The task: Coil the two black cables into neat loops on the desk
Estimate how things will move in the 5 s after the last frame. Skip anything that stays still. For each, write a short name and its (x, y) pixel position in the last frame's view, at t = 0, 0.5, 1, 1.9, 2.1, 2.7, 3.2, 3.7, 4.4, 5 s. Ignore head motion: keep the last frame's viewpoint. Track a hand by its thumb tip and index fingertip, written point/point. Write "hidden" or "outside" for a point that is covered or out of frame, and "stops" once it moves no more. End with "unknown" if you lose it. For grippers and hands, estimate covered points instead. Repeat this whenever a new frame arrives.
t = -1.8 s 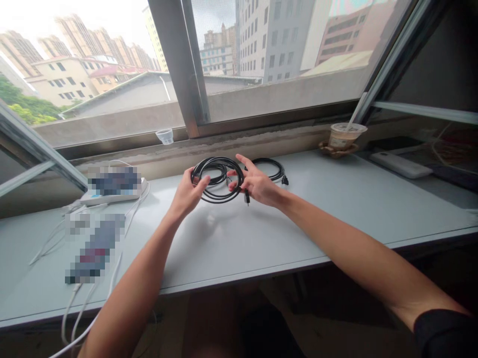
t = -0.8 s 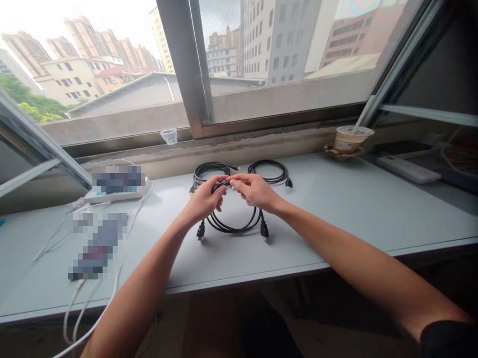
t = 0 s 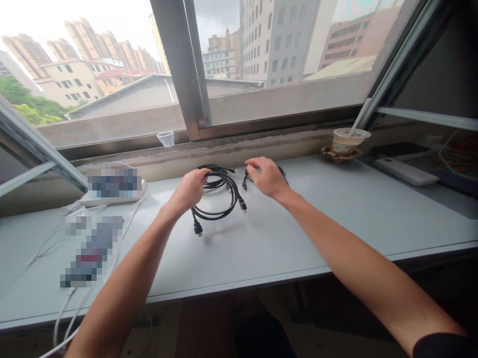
black coiled cable: (215, 197) (209, 175) (208, 175) stops
black coiled cable: (266, 176) (263, 174) (260, 175) (215, 198) (210, 194) (211, 195) (208, 195) (208, 195) (217, 209) (217, 206)
left hand: (206, 179)/(214, 175) (204, 169)/(206, 162) (205, 168)/(203, 162) (202, 176)/(200, 176) (189, 170)/(190, 171) (154, 163)/(158, 164) (165, 164)/(164, 166) (166, 163)/(165, 165) (222, 186)/(216, 181) (219, 193)/(220, 175)
right hand: (249, 169)/(245, 165) (276, 171)/(272, 159) (263, 157)/(260, 155) (245, 181)/(230, 170) (252, 178)/(237, 167) (277, 175)/(262, 168) (270, 162)/(272, 160) (263, 165)/(262, 161) (236, 195)/(232, 202) (238, 195)/(246, 199)

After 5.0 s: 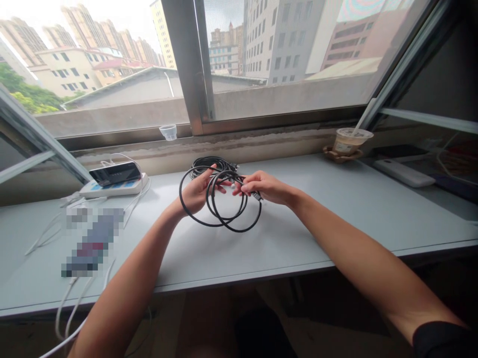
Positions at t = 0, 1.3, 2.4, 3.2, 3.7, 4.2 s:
black coiled cable: (210, 166) (210, 166) (210, 166) (210, 170) (211, 173) (227, 180)
black coiled cable: (222, 200) (227, 197) (265, 173) (269, 168) stops
right hand: (241, 190)/(249, 195) (231, 175)/(229, 175) (271, 160)/(270, 154) (262, 182)/(255, 178) (258, 172)/(253, 170) (237, 177)/(230, 171)

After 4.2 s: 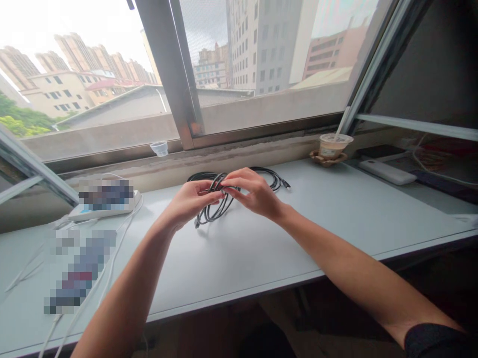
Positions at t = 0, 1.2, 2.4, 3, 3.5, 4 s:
black coiled cable: (214, 198) (209, 203) (206, 209) (212, 217) stops
left hand: (221, 198)/(224, 190) (167, 175)/(168, 172) (168, 176)/(169, 174) (203, 187)/(199, 188) (222, 203)/(218, 185) (217, 198)/(216, 187)
right hand: (228, 190)/(221, 185) (259, 178)/(249, 176) (249, 184)/(247, 187) (232, 200)/(233, 211) (220, 219)/(219, 219) (234, 202)/(241, 206)

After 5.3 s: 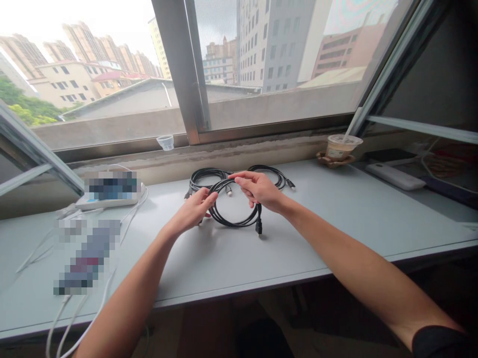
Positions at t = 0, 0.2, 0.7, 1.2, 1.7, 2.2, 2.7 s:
black coiled cable: (234, 203) (235, 206) (224, 201) (224, 215) (231, 202) (271, 173) (267, 176)
left hand: (221, 195)/(215, 202) (225, 192)/(224, 183) (207, 185)/(212, 179) (216, 193)/(221, 187) (219, 196)/(218, 188) (218, 195)/(221, 198) (197, 173)/(197, 169)
right hand: (235, 180)/(227, 177) (232, 181)/(226, 183) (230, 181)/(224, 177) (225, 188)/(223, 189) (235, 186)/(228, 182) (282, 164)/(279, 158) (257, 192)/(254, 182)

